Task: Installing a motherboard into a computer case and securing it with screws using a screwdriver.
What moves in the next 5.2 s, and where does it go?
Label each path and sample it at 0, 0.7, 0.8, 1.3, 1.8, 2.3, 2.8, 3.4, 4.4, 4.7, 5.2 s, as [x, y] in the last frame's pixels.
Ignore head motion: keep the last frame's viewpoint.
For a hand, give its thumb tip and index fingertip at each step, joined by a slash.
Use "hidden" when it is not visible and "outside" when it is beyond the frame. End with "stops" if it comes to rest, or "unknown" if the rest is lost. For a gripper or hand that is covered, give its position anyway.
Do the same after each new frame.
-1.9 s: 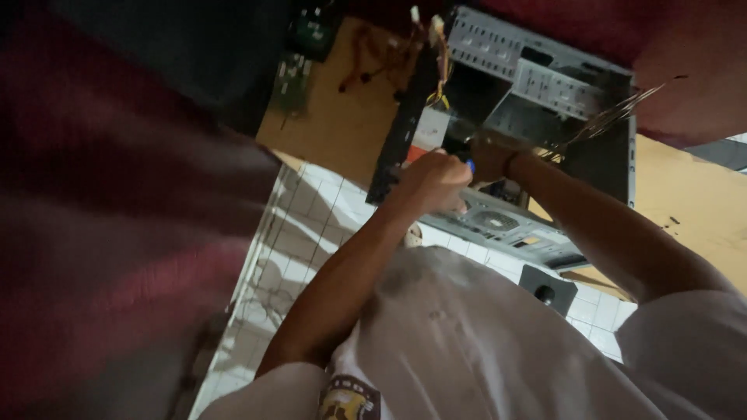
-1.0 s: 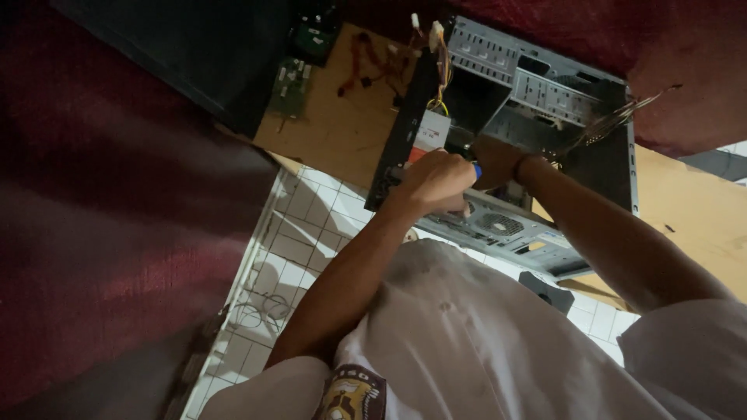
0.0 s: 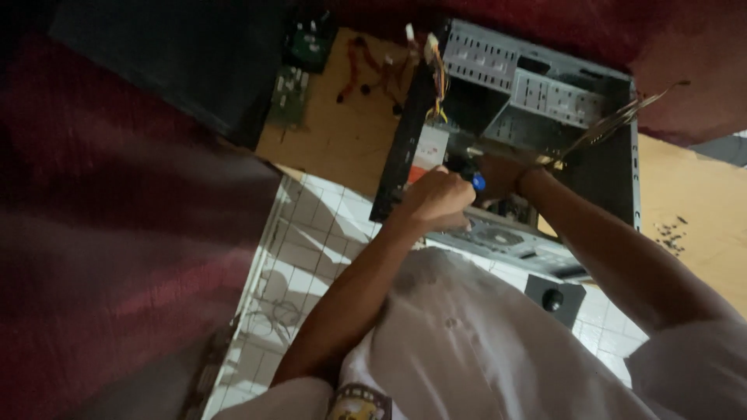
open computer case: [516, 152] [512, 134] [515, 133] [517, 131] [515, 126] [513, 130] [505, 140] stops
motherboard with CPU fan: [493, 192] [485, 193] [481, 190] [478, 188] [474, 197] [477, 188] stops
left hand: [468, 227]/[455, 208] [442, 219]/[434, 216] [441, 223]/[432, 220] [447, 223]/[440, 216] [448, 217]/[442, 209] [449, 216]/[446, 212] [441, 227]/[438, 218] [442, 217]/[431, 215] [463, 190]/[440, 199] [464, 186]/[443, 197] [464, 189]/[447, 196]
right hand: [467, 205]/[476, 172] [451, 193]/[464, 153] [445, 187]/[466, 150] [444, 185]/[465, 148] [449, 170]/[458, 149] [442, 161]/[459, 155] [530, 176]/[528, 169] [460, 157]/[454, 154] [504, 204]/[497, 205] [503, 200]/[498, 206] [505, 205]/[502, 201]

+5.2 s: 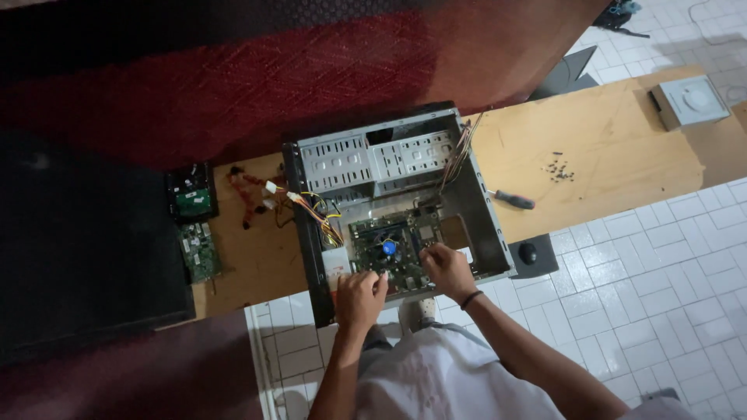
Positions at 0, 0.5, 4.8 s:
black and red screwdriver: [507, 197] [507, 197] [623, 184]
left hand: [385, 280]/[376, 294] [384, 281]/[374, 296] [377, 229]/[377, 227]
right hand: [426, 261]/[423, 258] [425, 262]/[423, 257] [624, 150]/[632, 157]

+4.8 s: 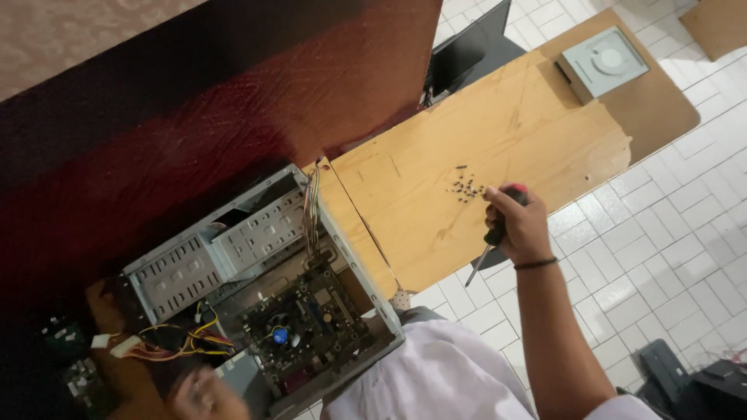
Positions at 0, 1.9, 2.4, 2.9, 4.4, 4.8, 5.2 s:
black and red screwdriver: [495, 231] hidden hidden outside outside outside outside
left hand: [217, 361]/[221, 354] outside outside outside outside outside outside/[259, 415]

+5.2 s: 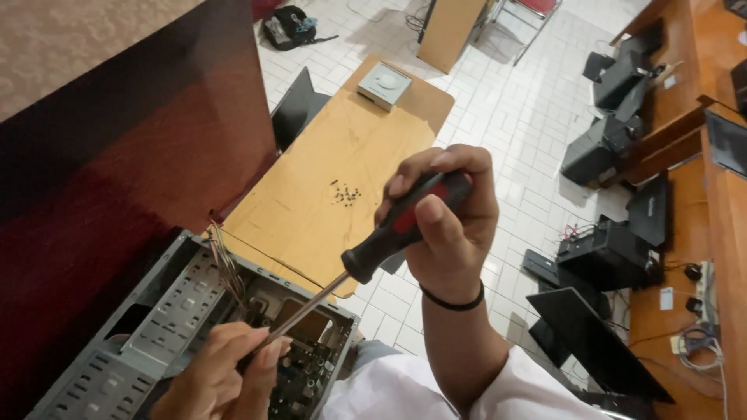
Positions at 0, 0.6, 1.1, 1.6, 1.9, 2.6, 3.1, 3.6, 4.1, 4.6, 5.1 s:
black and red screwdriver: [362, 261] [378, 248] [291, 283] [269, 303] [263, 308] [262, 310] [263, 310] [263, 312] [266, 314] [273, 315] [271, 318]
small screw: [245, 360] hidden hidden hidden hidden hidden hidden hidden hidden [219, 367] [195, 351]
left hand: [274, 350]/[263, 331] [192, 368]/[191, 336] [254, 382]/[228, 383] [269, 385]/[246, 383] [269, 385]/[247, 382] [265, 381]/[228, 377] [267, 380]/[237, 376] [265, 383]/[237, 377] [240, 368]/[233, 363] [208, 370]/[220, 356] [185, 356]/[199, 347]
right hand: [427, 200]/[437, 171] [412, 192]/[428, 172] [298, 256]/[309, 243] [272, 298]/[274, 280] [265, 306]/[267, 288] [264, 307]/[265, 291] [263, 308]/[264, 291] [261, 312]/[262, 295] [270, 308]/[270, 290] [294, 286]/[304, 268] [307, 306]/[324, 276]

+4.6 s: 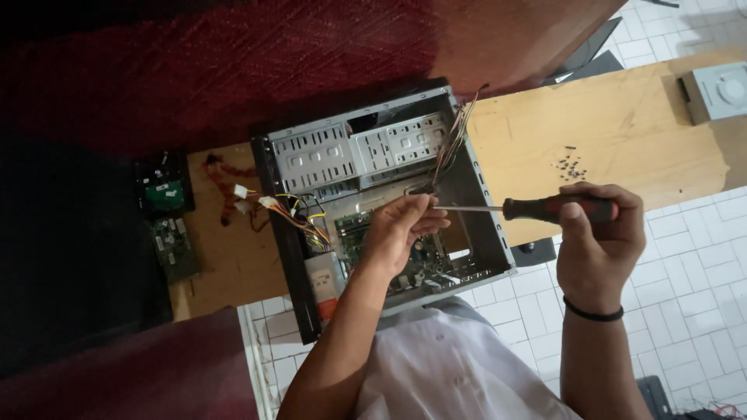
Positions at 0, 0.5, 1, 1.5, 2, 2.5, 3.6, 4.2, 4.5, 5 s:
black and red screwdriver: [523, 209] [538, 210] [543, 215] [552, 209] [539, 207] [532, 208] [512, 187] [458, 196] [454, 195] [451, 195]
small screw: [431, 208] [433, 182] [444, 184] [448, 173] [439, 166] [436, 162] hidden hidden hidden hidden
left hand: [425, 202]/[435, 201] [428, 179]/[436, 182] [441, 168]/[447, 175] [442, 168]/[450, 170] [432, 162]/[441, 164] [428, 158]/[437, 158] [411, 184]/[407, 185] [392, 238]/[376, 226] [391, 235]/[376, 229] [388, 230]/[375, 228]
right hand: [570, 203]/[595, 196] [592, 228]/[626, 219] [588, 240]/[628, 228] [602, 234]/[638, 226] [579, 242]/[617, 230] [571, 244]/[605, 234] [538, 193]/[559, 182] [463, 193]/[471, 178] [456, 193]/[468, 179] [453, 195]/[463, 181]

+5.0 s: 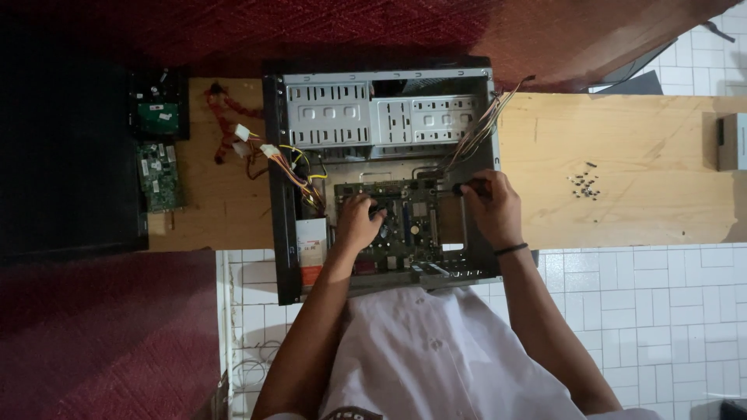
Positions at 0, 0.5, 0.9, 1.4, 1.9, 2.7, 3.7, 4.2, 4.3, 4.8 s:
left hand: [387, 209]/[374, 203] [386, 211]/[379, 206] [391, 217]/[382, 207] [414, 282]/[401, 266] [406, 288]/[396, 274] [408, 288]/[387, 277] [402, 278]/[389, 267] [401, 285]/[386, 267] [405, 283]/[394, 260] [404, 276]/[388, 256]
right hand: [463, 189]/[477, 177] [463, 185]/[478, 174] [460, 180]/[472, 163] [448, 178]/[461, 166] [453, 193]/[462, 171] [444, 172]/[462, 154] [465, 177]/[476, 165] [449, 177]/[460, 170] [454, 178]/[459, 169] [452, 172]/[455, 147]

